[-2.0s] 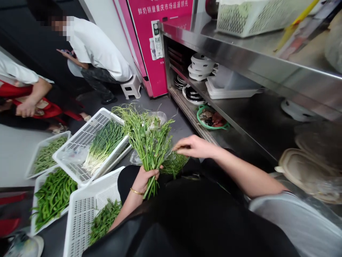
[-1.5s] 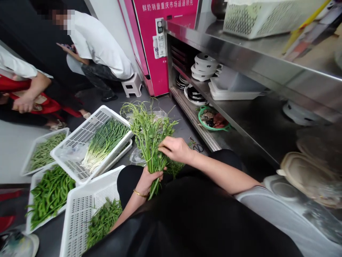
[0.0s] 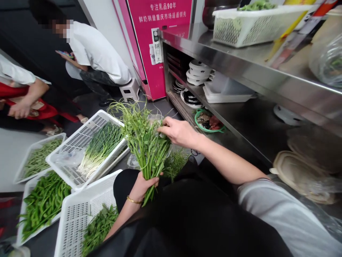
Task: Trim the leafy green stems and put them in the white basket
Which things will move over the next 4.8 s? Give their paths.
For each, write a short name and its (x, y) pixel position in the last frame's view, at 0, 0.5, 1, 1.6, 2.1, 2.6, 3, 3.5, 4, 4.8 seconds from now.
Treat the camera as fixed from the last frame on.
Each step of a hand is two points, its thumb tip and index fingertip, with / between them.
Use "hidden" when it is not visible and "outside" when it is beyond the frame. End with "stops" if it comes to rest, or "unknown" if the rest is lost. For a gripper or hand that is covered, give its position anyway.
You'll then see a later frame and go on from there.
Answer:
left hand: (161, 178)/(161, 173) (162, 174)/(162, 168) (161, 175)/(162, 168) (162, 176)/(164, 170) (162, 177)/(163, 171) (163, 177)/(165, 173) (163, 177)/(164, 166) (159, 176)/(157, 159) (160, 174)/(156, 156) (160, 178)/(160, 162)
right hand: (165, 131)/(158, 129) (167, 158)/(167, 157) (166, 140)/(165, 139) (161, 140)/(167, 142) (165, 146)/(165, 144) (169, 132)/(173, 137) (178, 123)/(178, 131) (216, 102)/(212, 107) (178, 150)/(179, 152) (177, 136)/(176, 133)

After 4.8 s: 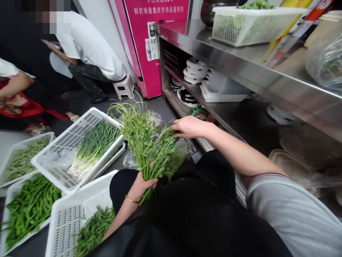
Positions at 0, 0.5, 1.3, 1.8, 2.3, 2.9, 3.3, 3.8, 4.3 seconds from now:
bunch of leafy green stems: (146, 147) (145, 149) (146, 150) (142, 149) (147, 149) (150, 149) (150, 150) (140, 150) (143, 149)
left hand: (158, 180)/(158, 163) (156, 182)/(154, 162) (157, 179)/(158, 174) (157, 179)/(158, 174) (160, 179)/(159, 165) (161, 182)/(160, 163) (161, 181)/(162, 175) (152, 178)/(151, 161) (155, 180)/(153, 161)
right hand: (176, 136)/(174, 133) (206, 116)/(200, 122) (160, 147)/(163, 144) (152, 156)/(155, 153) (162, 134)/(162, 138) (164, 130)/(160, 129) (168, 135)/(169, 136) (278, 86)/(276, 91) (199, 148)/(191, 144)

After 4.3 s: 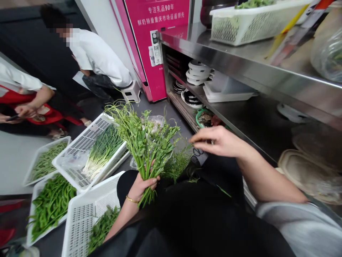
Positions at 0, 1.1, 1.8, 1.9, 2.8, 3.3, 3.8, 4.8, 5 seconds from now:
bunch of leafy green stems: (146, 150) (144, 151) (146, 153) (145, 154) (158, 130) (150, 140) (145, 143) (140, 147) (140, 147)
left hand: (157, 180)/(156, 161) (152, 182)/(154, 163) (153, 186)/(155, 166) (154, 187)/(156, 167) (160, 157)/(149, 142) (161, 173)/(162, 173) (158, 167)/(159, 163) (155, 171)/(156, 170) (155, 172)/(156, 172)
right hand: (197, 148)/(190, 145) (187, 146)/(186, 138) (176, 130)/(178, 123) (168, 130)/(172, 129) (147, 150)/(146, 143) (149, 167)/(153, 158) (159, 158)/(159, 157) (182, 129)/(178, 123) (180, 128)/(177, 122)

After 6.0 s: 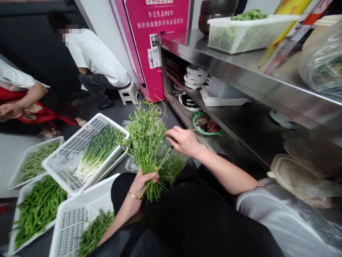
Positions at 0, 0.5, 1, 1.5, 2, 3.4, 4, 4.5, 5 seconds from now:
left hand: (157, 174)/(158, 170) (156, 176)/(157, 172) (157, 171)/(156, 166) (159, 174)/(157, 169) (151, 170)/(150, 165) (159, 171)/(155, 173) (155, 171)/(151, 174) (150, 170)/(150, 165) (158, 173)/(156, 169)
right hand: (167, 138)/(164, 135) (168, 136)/(166, 136) (186, 125)/(185, 128) (172, 152)/(172, 152) (215, 124)/(214, 132) (154, 156)/(157, 155) (284, 153)/(242, 150) (189, 153)/(193, 160) (161, 150)/(162, 151)

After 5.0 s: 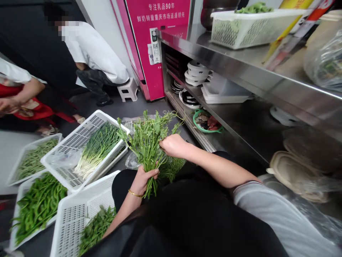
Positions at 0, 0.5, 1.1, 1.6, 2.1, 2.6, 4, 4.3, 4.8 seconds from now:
left hand: (159, 169)/(158, 165) (158, 170)/(157, 165) (160, 170)/(159, 164) (152, 167)/(152, 160) (157, 171)/(156, 163) (158, 171)/(158, 164) (150, 172)/(153, 162) (158, 174)/(157, 164) (155, 175)/(157, 167)
right hand: (163, 146)/(164, 148) (160, 150)/(162, 149) (161, 142)/(162, 143) (224, 130)/(219, 137) (169, 129)/(173, 133) (169, 129)/(173, 132) (226, 106)/(224, 113) (165, 134)/(164, 128) (174, 129)/(174, 130)

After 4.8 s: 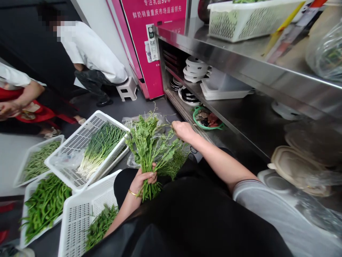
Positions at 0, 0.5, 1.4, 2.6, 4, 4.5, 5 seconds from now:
bunch of leafy green stems: (147, 151) (142, 149) (144, 150) (151, 149) (149, 149) (148, 149) (154, 152)
left hand: (154, 174)/(156, 166) (150, 167)/(152, 159) (155, 171)/(155, 166) (163, 167)/(161, 163) (159, 167)/(158, 157) (156, 168)/(157, 160) (162, 169)/(162, 165)
right hand: (173, 127)/(172, 129) (189, 147)/(192, 148) (158, 143)/(165, 145) (154, 140)/(159, 140) (163, 140)/(164, 142) (240, 109)/(230, 125) (171, 130)/(167, 128)

